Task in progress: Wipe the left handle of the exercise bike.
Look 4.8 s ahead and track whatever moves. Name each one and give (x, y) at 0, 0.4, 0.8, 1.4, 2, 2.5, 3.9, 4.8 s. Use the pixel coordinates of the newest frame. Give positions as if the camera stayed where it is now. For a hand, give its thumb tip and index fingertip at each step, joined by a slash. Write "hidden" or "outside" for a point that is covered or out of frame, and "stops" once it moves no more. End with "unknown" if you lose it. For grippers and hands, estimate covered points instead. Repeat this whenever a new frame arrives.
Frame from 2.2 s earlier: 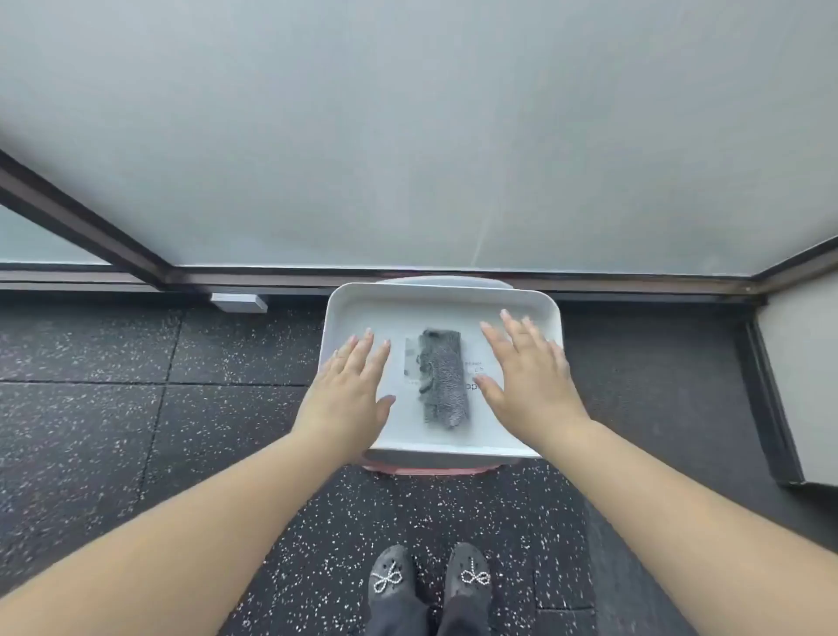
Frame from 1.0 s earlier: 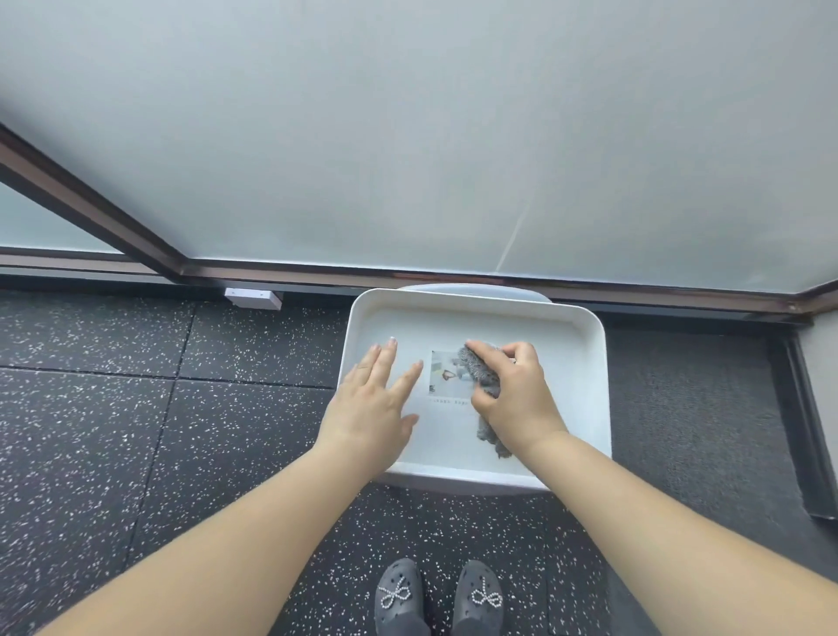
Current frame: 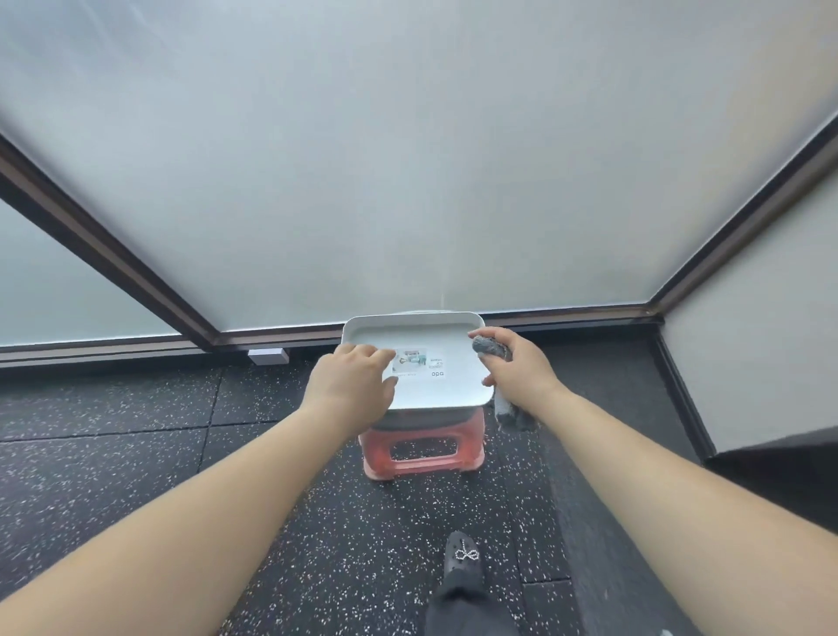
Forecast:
gray towel: (501, 378) (578, 564) outside hidden hidden hidden hidden hidden
left hand: (396, 370)/(392, 344) (445, 458)/(446, 425) (583, 632)/(574, 582) outside unknown
right hand: (481, 352)/(467, 336) (546, 461)/(538, 469) outside outside unknown

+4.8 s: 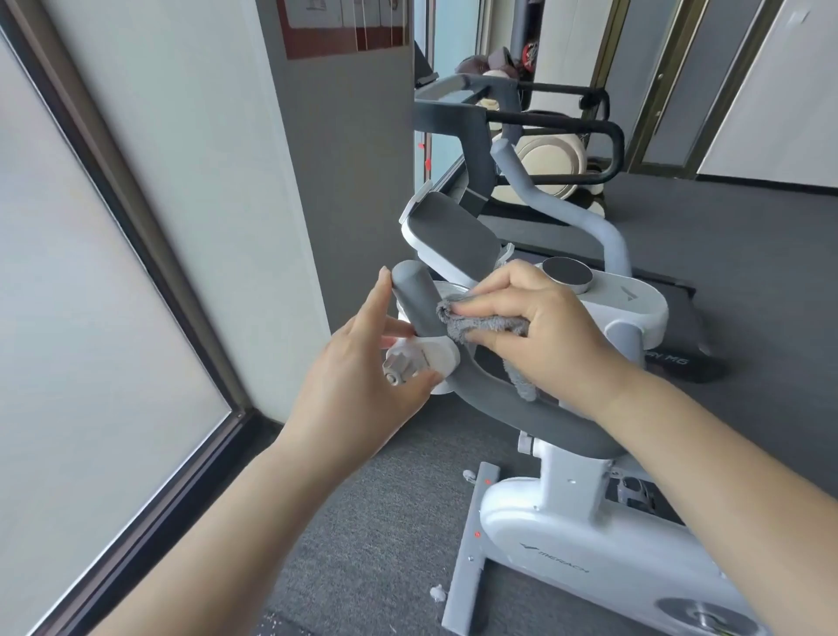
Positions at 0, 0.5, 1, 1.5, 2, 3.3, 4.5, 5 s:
gray towel: (487, 327) (501, 380) (573, 396) (583, 419) (621, 433) (649, 359) (674, 343) (598, 311)
left hand: (444, 372)/(389, 261) (466, 385)/(409, 297) (526, 438)/(500, 361) (531, 428)/(515, 377) (551, 422)/(520, 387) (625, 447)/(586, 415) (654, 433)/(598, 407) (565, 381)/(522, 363)
right hand: (467, 334)/(453, 305) (516, 376)/(476, 372) (580, 389)/(549, 396) (593, 425)/(550, 421) (629, 444)/(595, 432) (666, 357)/(633, 353) (662, 361)/(643, 304) (562, 318)/(545, 303)

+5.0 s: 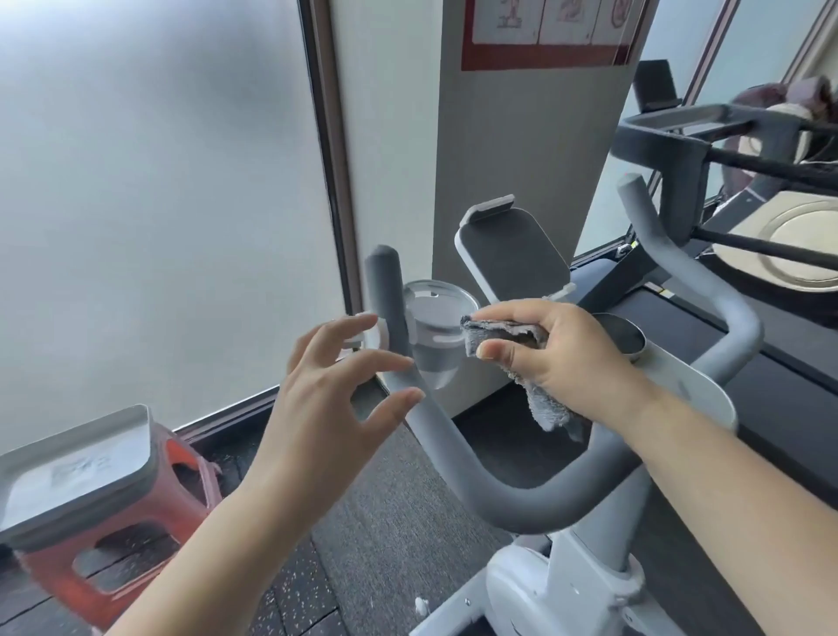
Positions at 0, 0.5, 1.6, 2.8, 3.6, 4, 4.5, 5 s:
gray towel: (521, 357) (436, 286) (452, 325) (466, 394) (524, 441) (545, 458) (567, 448) (580, 436)
left hand: (420, 394)/(417, 366) (390, 331)/(382, 314) (390, 331)/(379, 323) (395, 345)/(383, 322) (448, 426)/(441, 389) (466, 450)/(450, 404) (526, 484)/(478, 418) (584, 521)/(501, 427)
right hand: (470, 343)/(468, 323) (408, 221)/(404, 238) (400, 291)/(412, 286) (416, 357)/(433, 357) (465, 431)/(476, 422) (495, 461)/(496, 452) (528, 471)/(527, 468) (551, 459)/(537, 461)

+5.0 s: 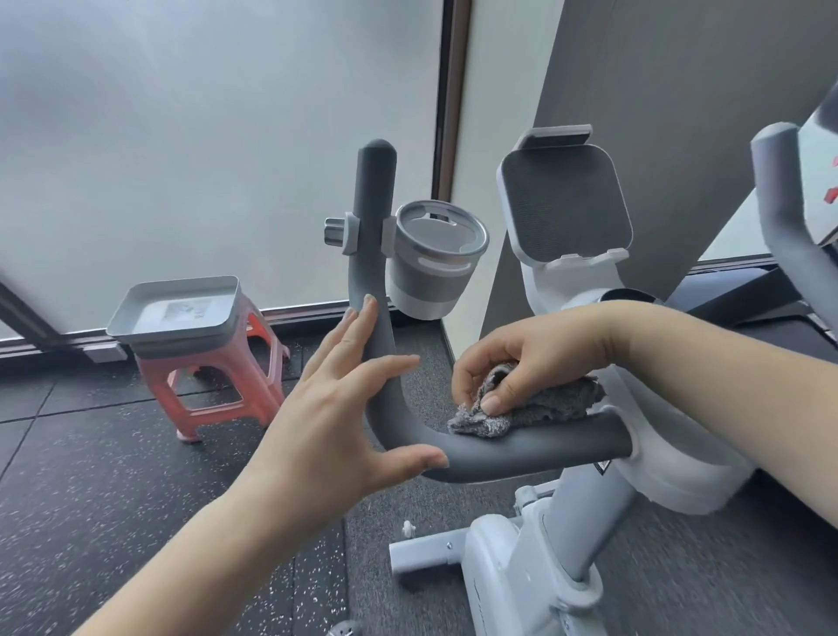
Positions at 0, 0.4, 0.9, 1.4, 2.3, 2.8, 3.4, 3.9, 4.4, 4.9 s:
gray towel: (524, 407) (553, 401) (573, 407) (550, 408) (443, 339) (381, 254) (304, 232) (307, 153) (345, 164) (344, 161)
left hand: (453, 476)/(432, 362) (445, 466)/(431, 364) (447, 463)/(428, 363) (444, 467)/(426, 367) (420, 328)/(433, 267) (369, 295)/(341, 247) (320, 260)/(320, 235) (321, 178)/(312, 129) (356, 183)/(350, 152) (354, 185)/(333, 151)
right hand: (481, 417)/(465, 413) (515, 406)/(500, 408) (570, 387)/(554, 408) (539, 387)/(530, 406) (424, 270)/(427, 273) (399, 258)/(422, 229) (335, 254)/(309, 222) (380, 218)/(397, 162) (380, 217)/(387, 161) (381, 219)/(386, 159)

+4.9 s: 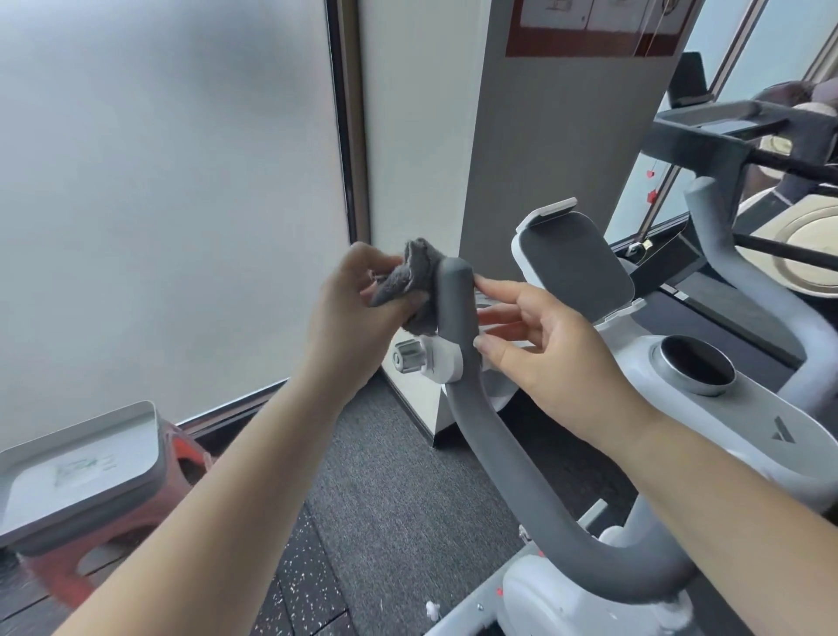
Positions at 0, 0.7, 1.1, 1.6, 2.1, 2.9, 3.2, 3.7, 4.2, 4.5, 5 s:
gray towel: (411, 285) (429, 414) (433, 425) (465, 492) (474, 508) (513, 551) (579, 602) (668, 596) (721, 535) (716, 537) (640, 595)
left hand: (420, 305)/(402, 279) (451, 422)/(420, 396) (446, 435)/(434, 414) (464, 502)/(454, 473) (485, 513)/(473, 490) (526, 553)/(501, 535) (590, 612)/(563, 591) (653, 599)/(647, 571) (708, 530)/(709, 508) (701, 536)/(705, 511) (639, 607)/(617, 558)
right hand: (478, 339)/(471, 278) (497, 359)/(476, 303) (516, 395)/(491, 345) (559, 441)/(523, 396) (588, 453)/(520, 456) (667, 510)/(613, 516) (729, 512)/(665, 520) (765, 540)/(729, 470) (781, 518)/(745, 453) (778, 509)/(742, 446) (768, 513)/(734, 456)

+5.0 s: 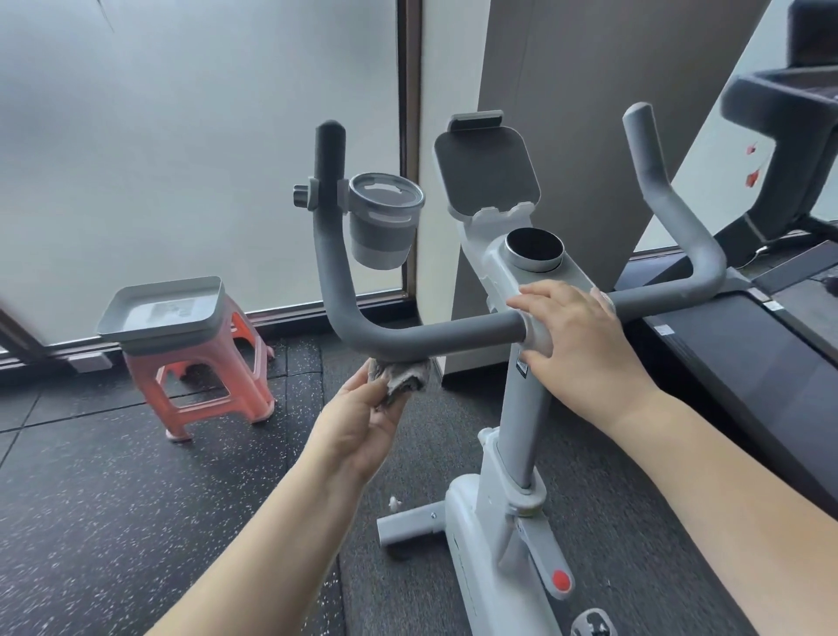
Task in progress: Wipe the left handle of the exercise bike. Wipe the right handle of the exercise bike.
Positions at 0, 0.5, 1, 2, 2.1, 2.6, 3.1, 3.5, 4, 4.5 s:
gray towel: (402, 378) (310, 345) (353, 304) (468, 331) (430, 332) (424, 373) (385, 522) (360, 604) outside outside
left hand: (394, 380)/(397, 352) (311, 351)/(299, 319) (330, 326)/(353, 274) (431, 352)/(471, 315) (392, 357)/(431, 315) (429, 377)/(430, 344) (402, 508)/(368, 507) (323, 623)/(334, 589) outside outside
right hand: (524, 351)/(506, 301) (511, 365)/(500, 308) (513, 363)/(504, 304) (530, 347)/(521, 277) (529, 349)/(522, 278) (475, 395)/(485, 302) (380, 590)/(355, 455) outside/(349, 521) outside outside

